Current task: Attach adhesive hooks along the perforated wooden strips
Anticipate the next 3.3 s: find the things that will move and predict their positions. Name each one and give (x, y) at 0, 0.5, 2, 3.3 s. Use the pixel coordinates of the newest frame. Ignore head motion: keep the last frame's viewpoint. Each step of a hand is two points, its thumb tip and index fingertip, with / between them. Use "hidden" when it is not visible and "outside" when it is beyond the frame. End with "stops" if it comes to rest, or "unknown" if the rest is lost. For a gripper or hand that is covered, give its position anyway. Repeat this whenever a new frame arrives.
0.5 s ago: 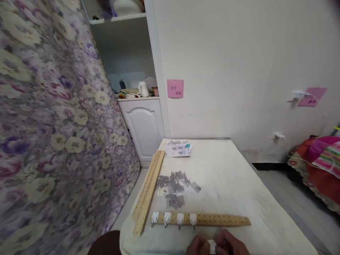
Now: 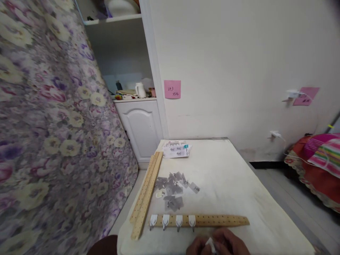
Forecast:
white adhesive hook: hidden (210, 234) (205, 220) (206, 220)

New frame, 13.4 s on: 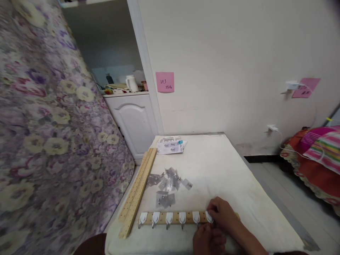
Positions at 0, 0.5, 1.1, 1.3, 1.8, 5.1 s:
hook package with teal corner: (171, 147) (171, 147) (171, 147) (171, 147) (171, 147) (180, 163)
right hand: (213, 212)/(210, 214) (212, 212)/(210, 213) (210, 213)/(210, 213) (209, 214)/(210, 213) (210, 215)/(210, 212) (193, 170)/(192, 176)

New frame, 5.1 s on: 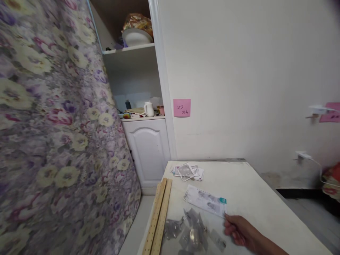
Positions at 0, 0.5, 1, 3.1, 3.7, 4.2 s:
right hand: (225, 214)/(226, 225) (229, 240)/(231, 240) (238, 247)/(237, 247) unknown

